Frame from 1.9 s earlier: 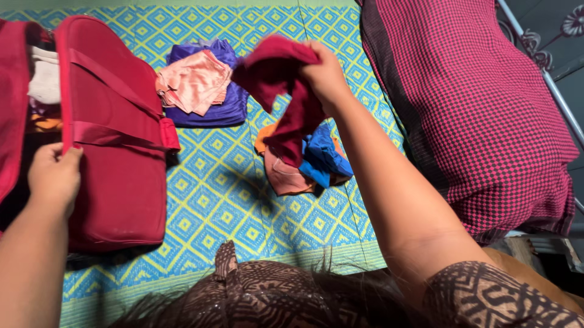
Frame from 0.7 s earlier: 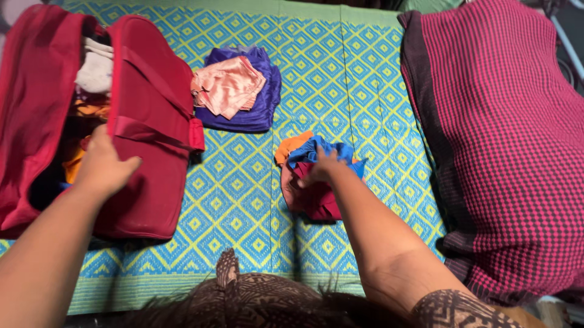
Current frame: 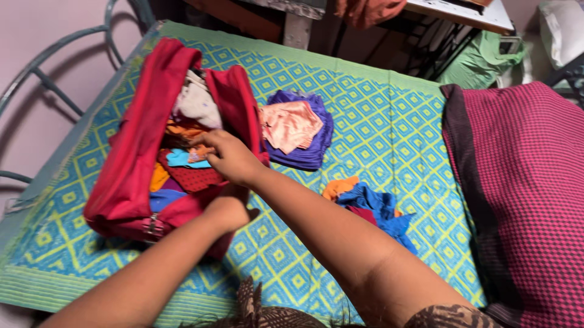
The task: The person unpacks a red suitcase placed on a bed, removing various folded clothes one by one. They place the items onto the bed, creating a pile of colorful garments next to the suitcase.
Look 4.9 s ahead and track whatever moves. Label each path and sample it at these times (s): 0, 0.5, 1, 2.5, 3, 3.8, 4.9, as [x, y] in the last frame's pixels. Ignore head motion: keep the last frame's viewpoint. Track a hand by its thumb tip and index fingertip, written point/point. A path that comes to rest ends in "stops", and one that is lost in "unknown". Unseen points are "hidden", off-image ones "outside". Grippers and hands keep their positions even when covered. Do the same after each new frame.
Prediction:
red fabric suitcase: [175, 155] [178, 150] [187, 154] [179, 154] [179, 154] [179, 154] [219, 152]
red polka-dot garment: [193, 178] [193, 178] [193, 178] [183, 150] [184, 133] [250, 117] [396, 172]
left hand: [258, 211]/[251, 179] [221, 203]/[220, 192] [211, 209]/[208, 194] [179, 163]/[190, 156] [188, 138]/[198, 123] [192, 121]/[193, 113] [201, 138]/[193, 141]
right hand: [211, 158]/[195, 143] [224, 159]/[211, 150] [222, 177]/[219, 171] [204, 159]/[200, 152] [173, 179]/[203, 121] [260, 119]/[280, 95] [408, 180]/[405, 172]

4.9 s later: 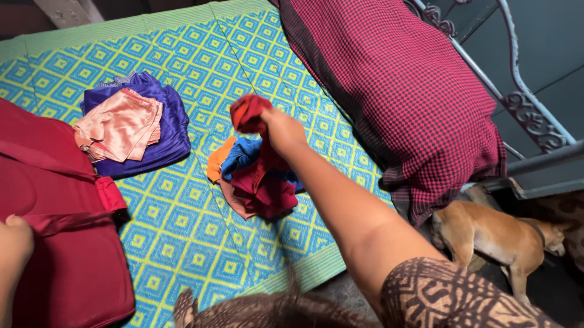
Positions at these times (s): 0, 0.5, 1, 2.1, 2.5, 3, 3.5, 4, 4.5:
red fabric suitcase: [55, 214] [54, 211] [47, 198] outside outside outside outside outside outside
red polka-dot garment: [255, 123] [272, 152] [275, 156] stops
left hand: [11, 217]/[7, 224] [12, 238]/[4, 248] [27, 219]/outside [41, 226]/outside [56, 233]/[30, 200] [80, 244]/[73, 217] [67, 293]/[47, 268] [50, 305]/[61, 274] [43, 301]/[56, 278]
right hand: [269, 124]/[263, 118] [258, 197]/[261, 165] [258, 199]/[259, 168] [187, 199]/[181, 164] [82, 207]/[69, 179] [35, 220]/[30, 210] [27, 222]/[32, 220] [55, 217]/[74, 207] [82, 305]/[97, 262]

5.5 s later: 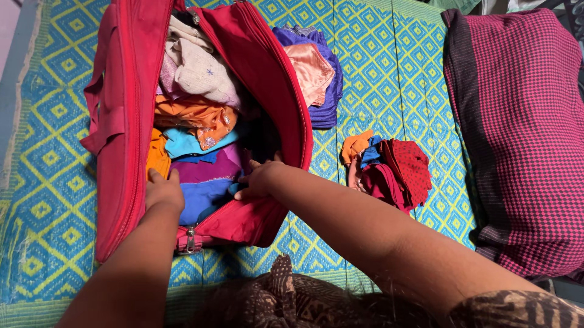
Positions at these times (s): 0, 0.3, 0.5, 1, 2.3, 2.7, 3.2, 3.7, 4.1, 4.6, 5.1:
blue and purple blouse: [205, 185] [205, 185] [205, 185] [205, 185] [205, 185] [205, 185] [205, 185] [205, 185] [205, 185] [205, 185] [225, 175]
left hand: [175, 192]/[173, 168] [185, 192]/[183, 179] [201, 198]/[195, 166] [215, 216]/[208, 172] [183, 190]/[189, 169] [212, 134]/[201, 96] [200, 91]/[207, 67] [198, 108]/[204, 97] [231, 142]/[228, 102] [206, 181]/[207, 167] [207, 184]/[194, 163]
right hand: [235, 197]/[237, 179] [236, 195]/[242, 182] [245, 193]/[249, 182] [250, 205]/[237, 175] [251, 208]/[237, 186] [254, 209]/[237, 184] [254, 210]/[237, 185] [253, 211]/[236, 185] [249, 210]/[231, 184] [250, 213]/[232, 186] [253, 214]/[234, 188]

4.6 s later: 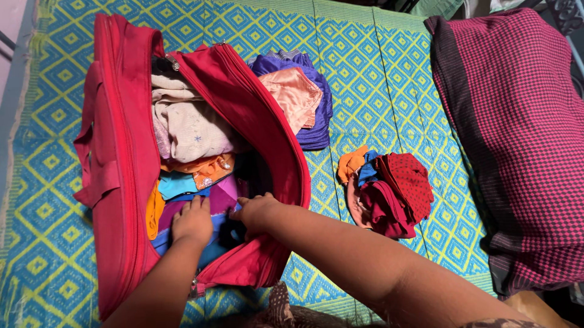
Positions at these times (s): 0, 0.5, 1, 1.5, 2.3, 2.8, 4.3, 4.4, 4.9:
blue and purple blouse: [217, 219] [218, 217] [212, 221] [206, 223] [223, 226] [329, 162] [427, 187] [425, 181] [408, 168]
left hand: [204, 213]/[204, 199] [207, 215]/[192, 195] [204, 206]/[196, 203] [203, 183]/[198, 177] [189, 120]/[199, 125] [224, 154]/[239, 138] [441, 182]/[436, 162] [446, 177]/[439, 162] [417, 171]/[414, 160]
right hand: [250, 244]/[230, 217] [253, 245]/[232, 219] [251, 246]/[231, 219] [225, 235]/[215, 184] [239, 196]/[223, 172] [361, 108]/[355, 80] [423, 152]/[401, 154] [420, 152]/[407, 146] [426, 171]/[443, 151]

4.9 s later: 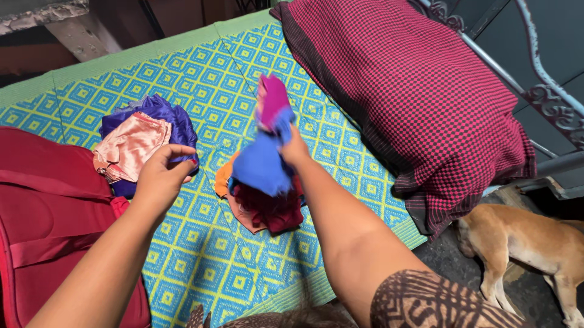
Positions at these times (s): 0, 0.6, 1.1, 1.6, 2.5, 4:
red fabric suitcase: [59, 228] [59, 228] [59, 228] [27, 261] [31, 261] [40, 259]
blue and purple blouse: [266, 150] [273, 157] [284, 159] stops
left hand: [194, 161]/[193, 151] [190, 166]/[186, 156] [115, 190]/[100, 169] [60, 260]/[33, 243] [108, 285]/[108, 253] [67, 320]/[59, 276]
right hand: [279, 146]/[287, 120] [271, 196]/[270, 164] [223, 182]/[224, 144] [121, 232]/[113, 186] [68, 247]/[77, 230] [105, 284]/[115, 246]

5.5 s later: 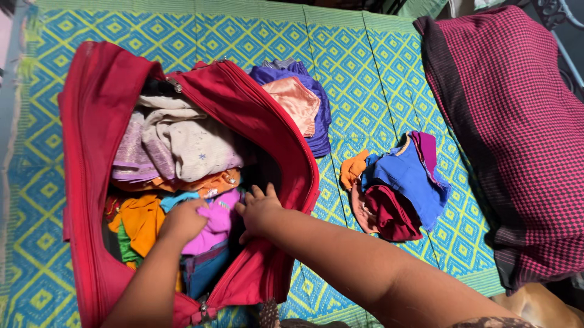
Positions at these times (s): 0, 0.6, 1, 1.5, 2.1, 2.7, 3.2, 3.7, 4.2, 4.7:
red fabric suitcase: [187, 182] [198, 220] stops
bright pink blouse: [212, 225] [198, 183] [215, 177] [230, 177] [286, 167] [350, 151] [395, 156] [420, 146] [408, 172] [416, 174]
left hand: [205, 220]/[207, 208] [172, 187]/[188, 160] [194, 171]/[206, 160] [196, 154]/[217, 149] [197, 173]/[251, 148] [318, 151]/[312, 115] [370, 152]/[367, 125] [391, 142]/[386, 129] [367, 147]/[351, 128] [350, 153]/[337, 138]
right hand: [241, 245]/[236, 203] [212, 233]/[215, 156] [230, 182]/[232, 148] [227, 172]/[220, 149] [315, 131]/[282, 125] [400, 134]/[372, 123] [423, 154]/[405, 132] [431, 146]/[461, 119] [419, 187]/[430, 165] [418, 206]/[418, 176]

